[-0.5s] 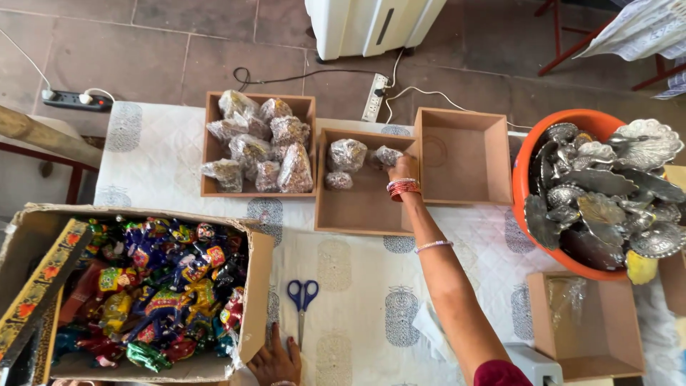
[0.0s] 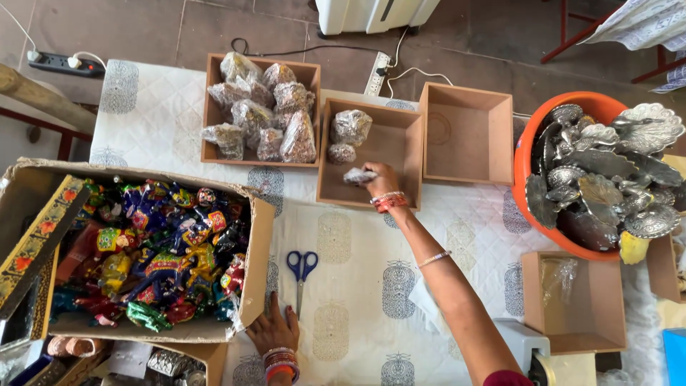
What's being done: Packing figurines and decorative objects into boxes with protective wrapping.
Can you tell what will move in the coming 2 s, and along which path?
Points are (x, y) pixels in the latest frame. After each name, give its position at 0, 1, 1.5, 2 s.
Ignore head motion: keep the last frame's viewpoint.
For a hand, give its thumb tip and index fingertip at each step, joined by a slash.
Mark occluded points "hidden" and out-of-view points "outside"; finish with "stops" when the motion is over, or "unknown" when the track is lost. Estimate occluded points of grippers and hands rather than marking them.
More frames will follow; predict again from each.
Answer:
small plastic-wrapped figurine: (359, 176) (339, 177) stops
left hand: (289, 309)/(273, 294) (289, 306)/(271, 290) (289, 303)/(272, 286) (274, 357)/(279, 336)
right hand: (362, 180)/(363, 171) (366, 173)/(368, 161) (337, 383)/(322, 366) (370, 372)/(374, 341)

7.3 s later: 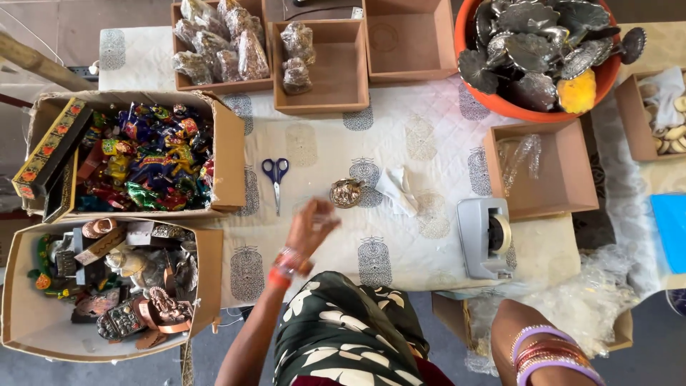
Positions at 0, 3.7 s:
round shiny metal figurine: (346, 193) (329, 210)
right hand: (525, 370)/(537, 354) (334, 207)/(324, 185)

